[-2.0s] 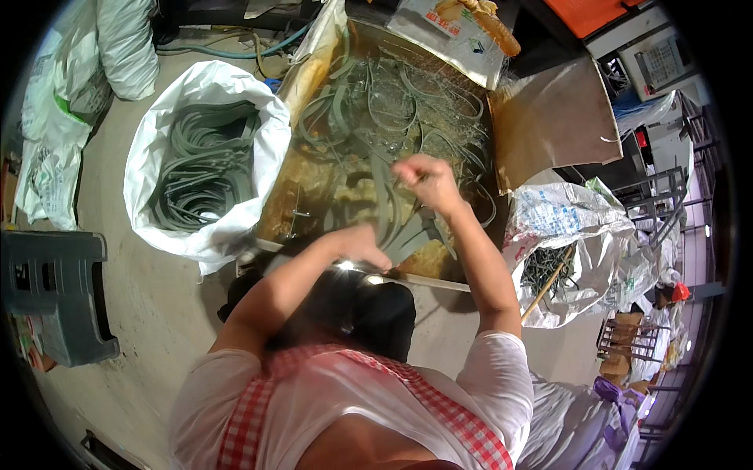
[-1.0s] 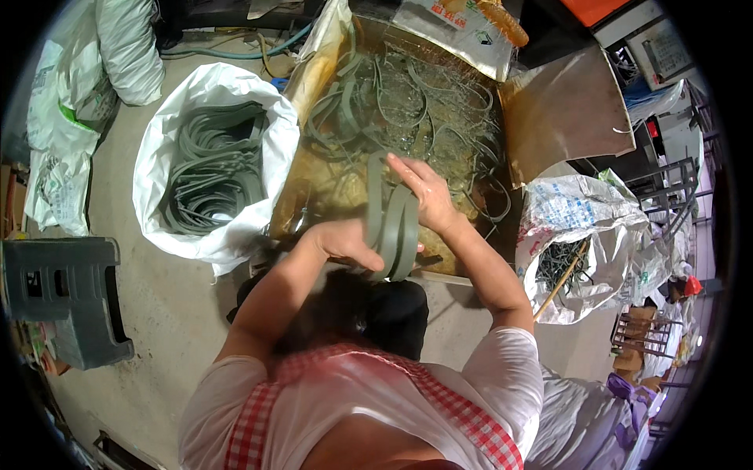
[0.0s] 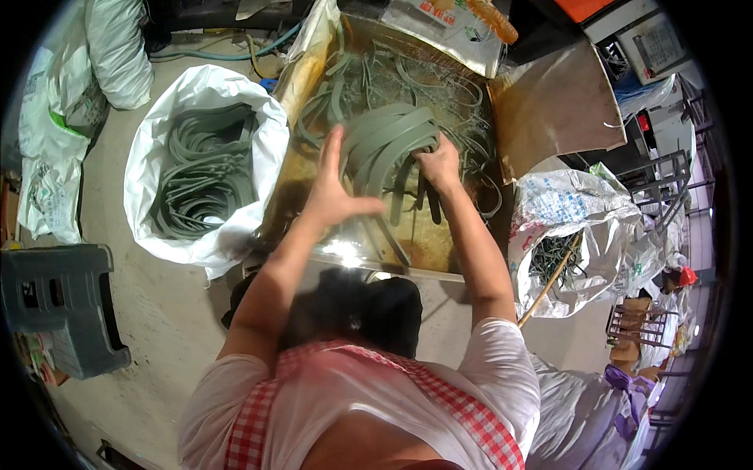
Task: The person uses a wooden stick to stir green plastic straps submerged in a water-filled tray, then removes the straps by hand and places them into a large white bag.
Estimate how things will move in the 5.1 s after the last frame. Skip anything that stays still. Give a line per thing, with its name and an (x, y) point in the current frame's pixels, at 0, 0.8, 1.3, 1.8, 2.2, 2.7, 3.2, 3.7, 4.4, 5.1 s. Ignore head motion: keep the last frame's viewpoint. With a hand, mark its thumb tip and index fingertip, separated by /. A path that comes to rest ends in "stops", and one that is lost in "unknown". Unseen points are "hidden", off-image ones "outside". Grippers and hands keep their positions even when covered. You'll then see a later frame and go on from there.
bundle of green plastic straps: (388, 139) (379, 121) (359, 111) (350, 110) (351, 137) (347, 156) (365, 135) (307, 91) (231, 171) (208, 184)
thin green plastic offcuts: hidden (434, 225) (450, 222) (450, 236) (418, 280) (517, 193) hidden hidden hidden hidden
left hand: (379, 201)/(340, 128) (359, 180)/(349, 162) (348, 178)/(350, 169) (335, 170)/(344, 163) (346, 176)/(357, 171) (345, 197)/(345, 199) (366, 203)/(350, 180) (267, 152)/(233, 114) (200, 161)/(211, 146) (195, 149)/(197, 126)
right hand: (415, 150)/(422, 131) (430, 159)/(429, 132) (469, 178)/(406, 179) (457, 218)/(399, 231) (434, 257)/(393, 282) (511, 176)/(516, 184) (560, 239)/(574, 239) (339, 163)/(358, 137) (264, 178)/(261, 174) (337, 248)/(335, 233)

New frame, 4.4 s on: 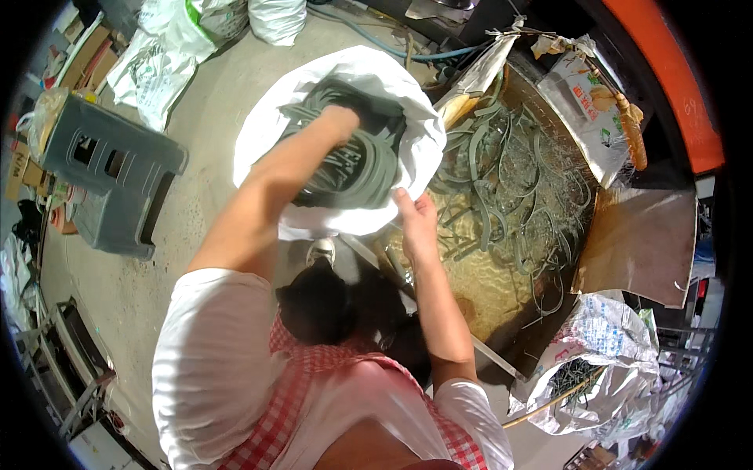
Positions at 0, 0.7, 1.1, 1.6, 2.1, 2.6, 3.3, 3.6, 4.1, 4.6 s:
bundle of green plastic straps: (359, 159) (336, 160) (347, 159) stops
bundle of green plastic straps: hidden (398, 260) (393, 249) (417, 241) (416, 216) (465, 242) (467, 240) (465, 250) (468, 233) (477, 265)
left hand: (335, 133)/(351, 124) (340, 122)/(353, 101) (407, 233)/(408, 230) (407, 228)/(403, 223) (427, 231)/(424, 221) (458, 276)/(462, 257) (435, 273)/(441, 265) (429, 276)/(435, 263) (421, 254)/(420, 249) (457, 281)/(457, 268)
right hand: (399, 189)/(396, 182) (415, 278)/(419, 263) (396, 259)/(391, 259) (475, 213)/(487, 210) (493, 254)/(494, 245) (489, 250)/(499, 229) (536, 246)/(535, 245) (494, 277)/(466, 272) (548, 268)/(545, 258) (535, 242)/(532, 244)

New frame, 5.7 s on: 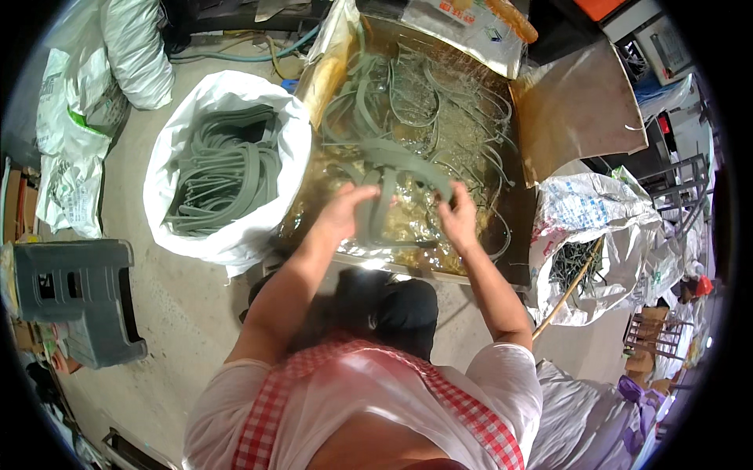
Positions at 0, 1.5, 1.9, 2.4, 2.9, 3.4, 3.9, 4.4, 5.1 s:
bundle of green plastic straps: (398, 174) (382, 217) (409, 136) (371, 123) (366, 132) (384, 149) (418, 165) (215, 48) (255, 108)
thin green plastic offcuts: hidden (441, 232) (439, 215) (440, 238) (392, 275) (584, 253) hidden hidden hidden
left hand: (375, 188)/(385, 183) (364, 219)/(403, 215) (381, 184)/(354, 150) (383, 193)/(381, 178) (368, 205)/(373, 186) (365, 210)/(360, 194) (379, 210)/(359, 173) (155, 87)/(154, 52) (245, 100)/(247, 87)
right hand: (438, 205)/(443, 185) (404, 194)/(392, 169) (429, 154)/(433, 148) (478, 209)/(406, 198) (423, 238)/(389, 211) (576, 240)/(579, 242) (439, 215)/(452, 188) (268, 126)/(288, 87) (251, 66)/(262, 53)

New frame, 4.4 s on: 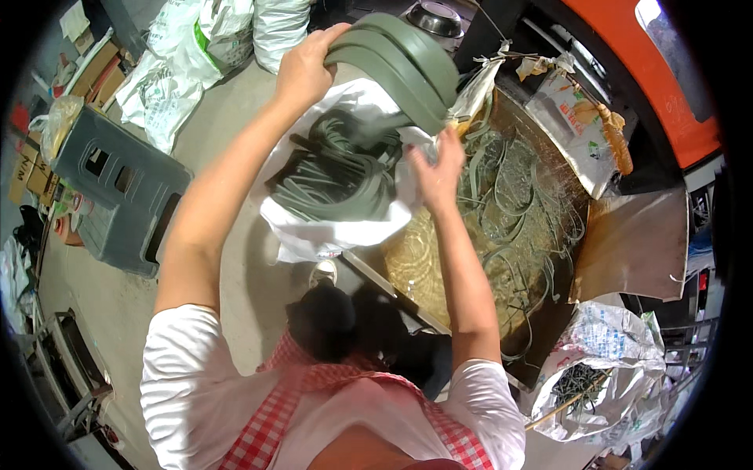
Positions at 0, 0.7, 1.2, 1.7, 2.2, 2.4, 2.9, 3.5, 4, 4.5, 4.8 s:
bundle of green plastic straps: (400, 65) (390, 130) (389, 147) (350, 143) (364, 141) stops
bundle of green plastic straps: hidden hidden hidden hidden hidden hidden (463, 177) (459, 166) (456, 166) (467, 182) (483, 216)
left hand: (330, 62)/(347, 31) (385, 118)/(391, 107) (374, 117)/(372, 117) (385, 138)/(385, 135) (390, 179)/(391, 161) (437, 280)/(446, 268) (460, 290)/(463, 283) (439, 264)/(442, 261) (442, 272)/(447, 267) stops
right hand: (404, 155)/(433, 130) (400, 90)/(412, 84) (397, 78)/(402, 80) (439, 176)/(439, 172) (476, 321)/(479, 319) (466, 322)/(469, 320) (451, 231)/(455, 223) (434, 161)/(444, 171) (440, 162)/(434, 165) (451, 188)/(450, 191) (490, 221)/(479, 218)

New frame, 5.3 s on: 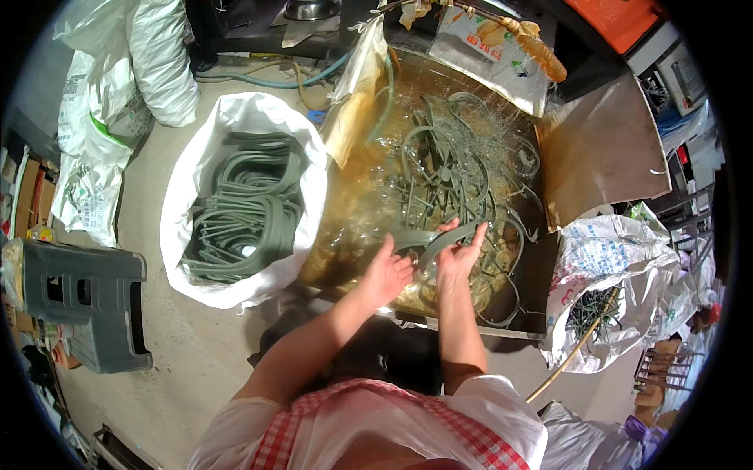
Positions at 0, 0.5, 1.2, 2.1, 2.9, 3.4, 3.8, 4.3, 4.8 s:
bundle of green plastic straps: (438, 235) (428, 261) (405, 259) (381, 262) (390, 263) (401, 240) (389, 231) (408, 259) (408, 252)
left hand: (385, 238)/(408, 253) (387, 252)/(408, 267) (379, 236)/(391, 229) (378, 282)/(377, 277) (378, 289)/(380, 282) (388, 285)/(389, 272) (385, 275)/(386, 247) (399, 317)/(418, 281) (395, 322)/(418, 305)
right hand: (485, 225)/(461, 222) (454, 271)/(437, 263) (432, 264)/(418, 261) (374, 148)/(375, 144) (367, 164)/(369, 162) (417, 195)/(423, 196) (490, 247)/(490, 248) (490, 215)/(490, 212) (427, 232)/(424, 197)

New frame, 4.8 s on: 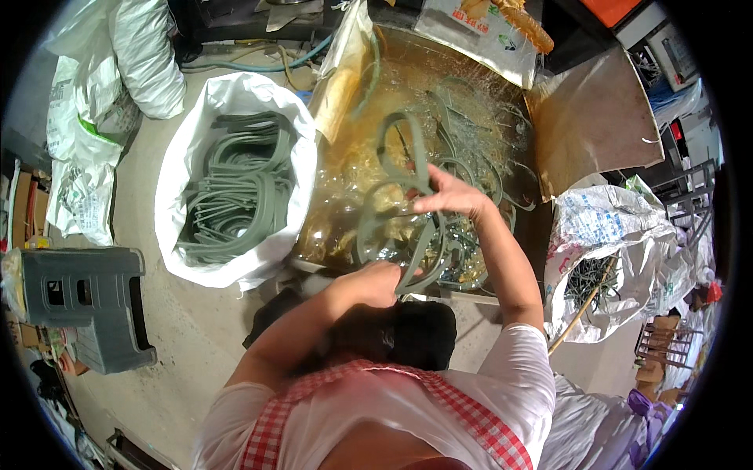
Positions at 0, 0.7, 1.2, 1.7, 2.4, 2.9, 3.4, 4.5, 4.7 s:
bundle of green plastic straps: (402, 217) (377, 218) (376, 215) (380, 196) (370, 184) (406, 232) (403, 213) (386, 228) (385, 235)
left hand: (394, 292)/(415, 273) (378, 218)/(384, 203) (391, 216)/(395, 192) (404, 243)/(407, 229) (398, 210)/(394, 206) (412, 284)/(412, 260) (401, 216)/(407, 206) (387, 239)/(403, 210) (387, 242)/(406, 211)
right hand: (420, 198)/(415, 165) (523, 179)/(528, 180) (460, 219)/(470, 190) (465, 236)/(458, 227) (540, 242)/(523, 230) (538, 217)/(524, 216) (421, 261)/(423, 248) (433, 225)/(423, 215) (460, 233)/(457, 206)

